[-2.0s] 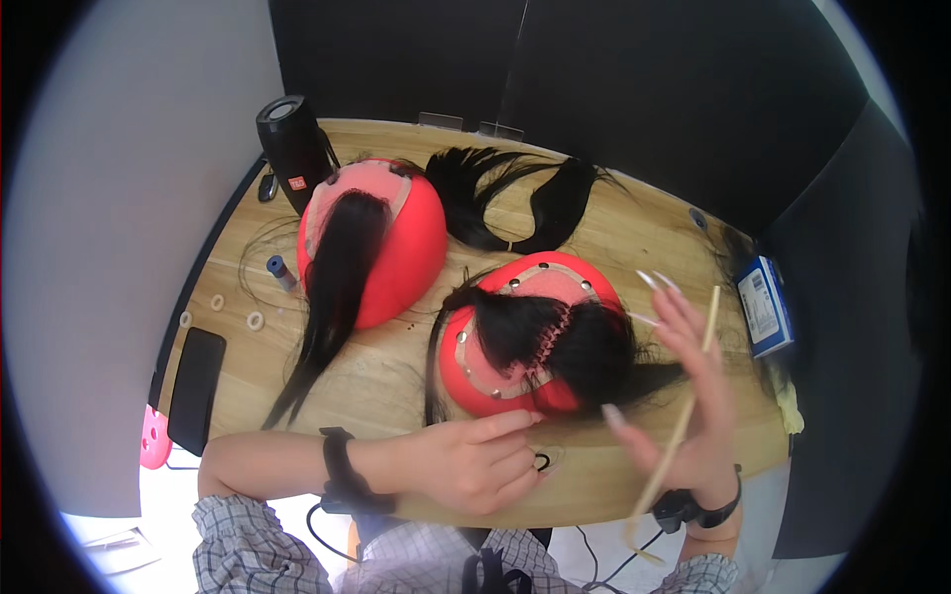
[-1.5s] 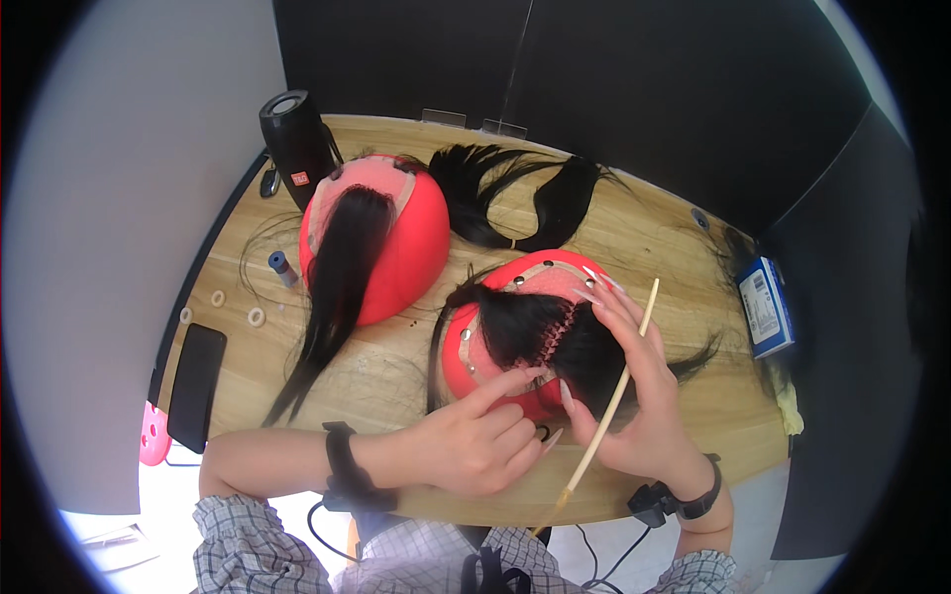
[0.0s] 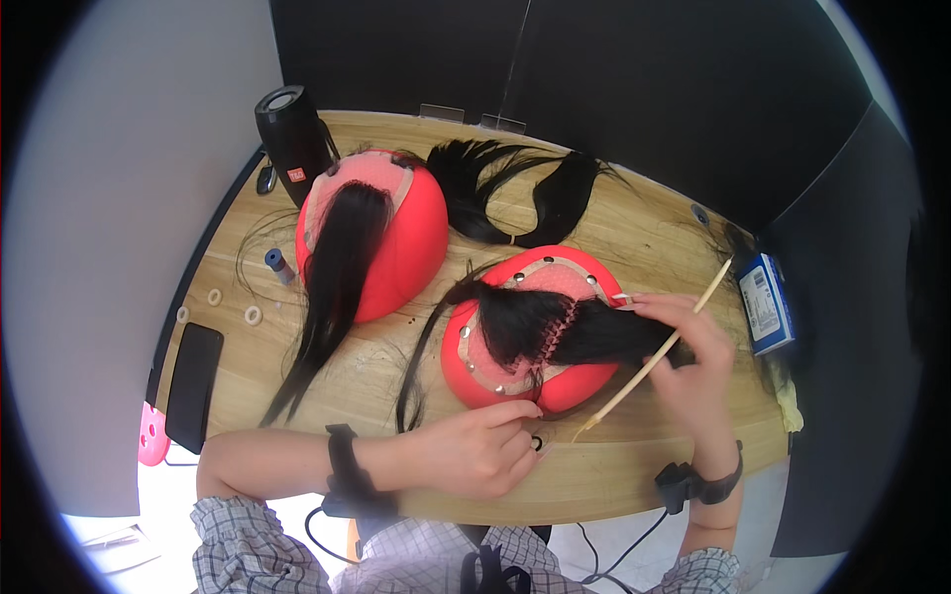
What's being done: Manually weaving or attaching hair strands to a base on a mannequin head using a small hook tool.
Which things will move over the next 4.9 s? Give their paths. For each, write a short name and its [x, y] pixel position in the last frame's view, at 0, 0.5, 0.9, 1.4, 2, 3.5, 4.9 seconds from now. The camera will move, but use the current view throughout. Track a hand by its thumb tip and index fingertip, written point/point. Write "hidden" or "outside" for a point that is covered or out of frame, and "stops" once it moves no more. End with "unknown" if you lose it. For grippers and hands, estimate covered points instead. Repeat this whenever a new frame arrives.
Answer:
wooden hook tool: [658, 355] [688, 299] [721, 303] [683, 428] [598, 419] [618, 418] [583, 410]
thin strand of black hair: [536, 441] [532, 446] [547, 489] [542, 434] [535, 467] [546, 446] [534, 444]
left hand: [523, 455]/[509, 448] [516, 458]/[505, 453] [521, 491]/[517, 483] [518, 442]/[512, 435] [505, 477]/[511, 464] [540, 495]/[520, 487] [533, 532]/[513, 520]
right hand: [649, 343]/[640, 310] [677, 286]/[673, 265] [701, 314]/[706, 274] [641, 418]/[657, 398] [552, 424]/[585, 401] [568, 422]/[578, 410] [553, 420]/[542, 403]

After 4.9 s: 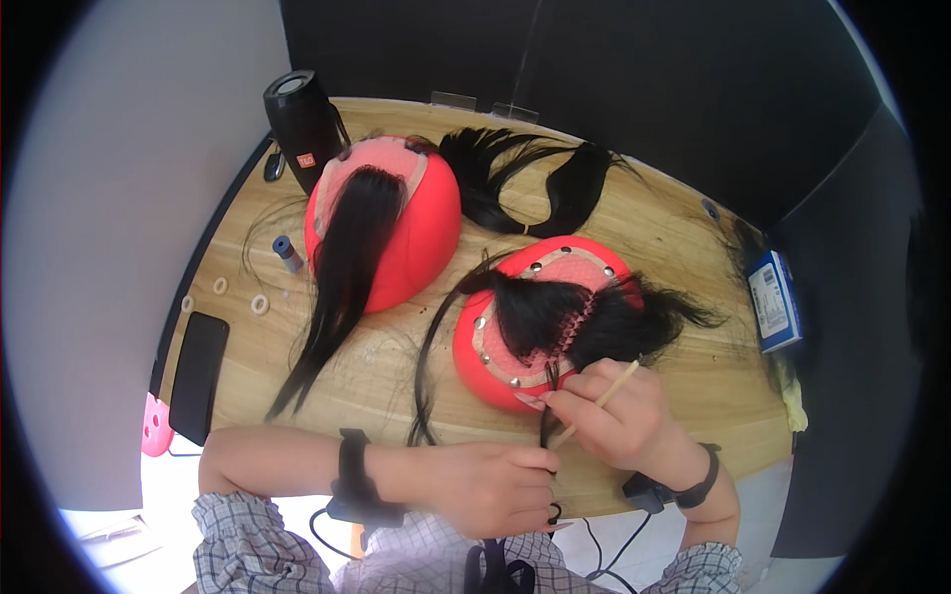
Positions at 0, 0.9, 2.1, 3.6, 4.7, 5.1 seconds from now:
wooden hook tool: [597, 404] [617, 468] [619, 393] [605, 376] [594, 383] [590, 391]
thin strand of black hair: [547, 438] [552, 458] [548, 430] [542, 431] stops
left hand: [543, 527]/[524, 515] [545, 475]/[526, 465] [540, 449]/[520, 443] [538, 448]/[516, 445] [537, 451]/[507, 448] [539, 450]/[504, 450]
right hand: [566, 413]/[557, 396] [582, 456]/[585, 459] [578, 398]/[586, 394] [580, 382]/[568, 359] [573, 385]/[560, 374] [570, 397]/[566, 389]

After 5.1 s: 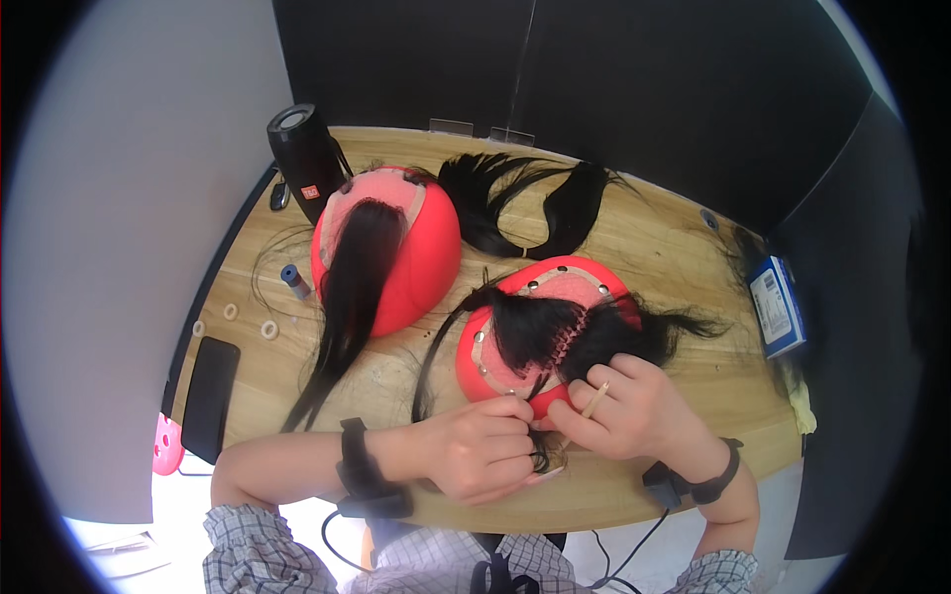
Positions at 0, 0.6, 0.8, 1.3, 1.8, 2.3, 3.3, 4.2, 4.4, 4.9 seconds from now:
wooden hook tool: [590, 407] [629, 398] [668, 377] [764, 344] [606, 414] [605, 409] [746, 394] [777, 372] [737, 342] [734, 338]
thin strand of black hair: [538, 448] [537, 445] [537, 447] [538, 446] [537, 447] [537, 447] [536, 447] [640, 249] [666, 168] [637, 172]
right hand: [571, 413]/[566, 406] [593, 409]/[620, 397] [628, 390]/[653, 366] [743, 316]/[759, 302] [571, 410]/[610, 394] [588, 394]/[614, 380] [725, 368]/[741, 368] [719, 301]/[736, 169] [681, 276]/[705, 143] [697, 231]/[684, 198]

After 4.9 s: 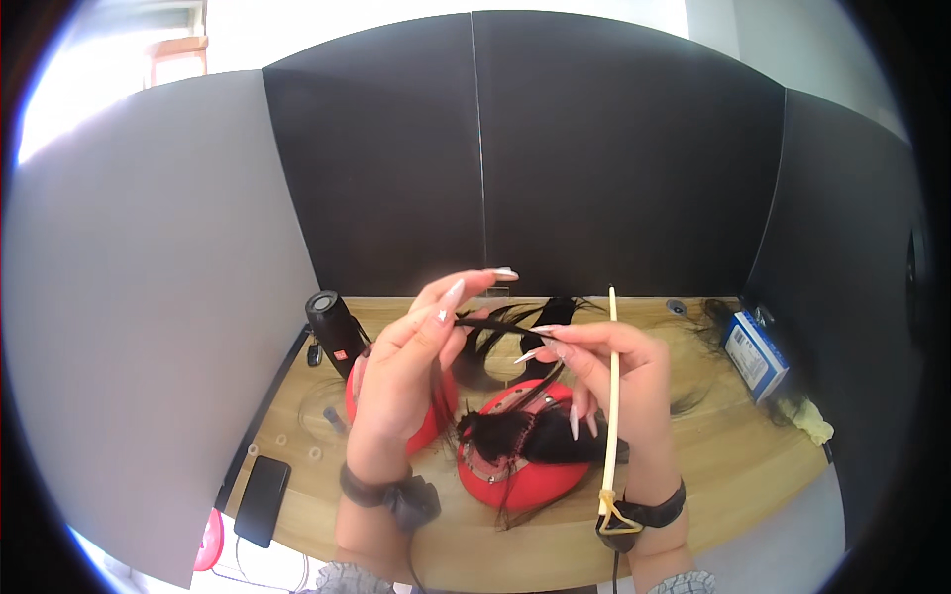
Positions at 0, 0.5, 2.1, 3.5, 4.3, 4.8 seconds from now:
wooden hook tool: [614, 404] [667, 359] [575, 402] [667, 347] [703, 352] [590, 390]
thin strand of black hair: [508, 328] [511, 324] [515, 329] [521, 312] [439, 334] hidden
left hand: [450, 304]/[493, 294] [315, 288]/[328, 346] [495, 315]/[495, 371] [354, 281]/[381, 322] [412, 282]/[451, 311] [499, 319]/[502, 367]
right hand: [564, 347]/[552, 329] [630, 311]/[623, 298] [537, 352]/[521, 320] [635, 303]/[631, 291] [678, 275]/[690, 248] [531, 367]/[527, 316]

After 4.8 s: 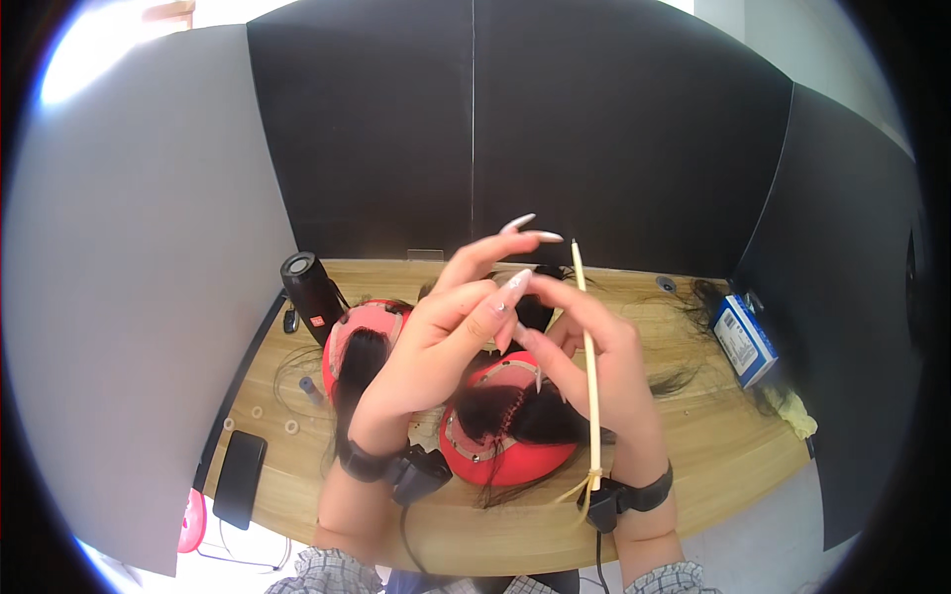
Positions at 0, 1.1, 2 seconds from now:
wooden hook tool: [591, 368] [592, 381] [566, 384]
left hand: [498, 285]/[498, 340] [512, 297]/[536, 329] [507, 302]/[533, 322]
right hand: [528, 339]/[526, 283] [537, 337]/[531, 295] [526, 338]/[519, 305]

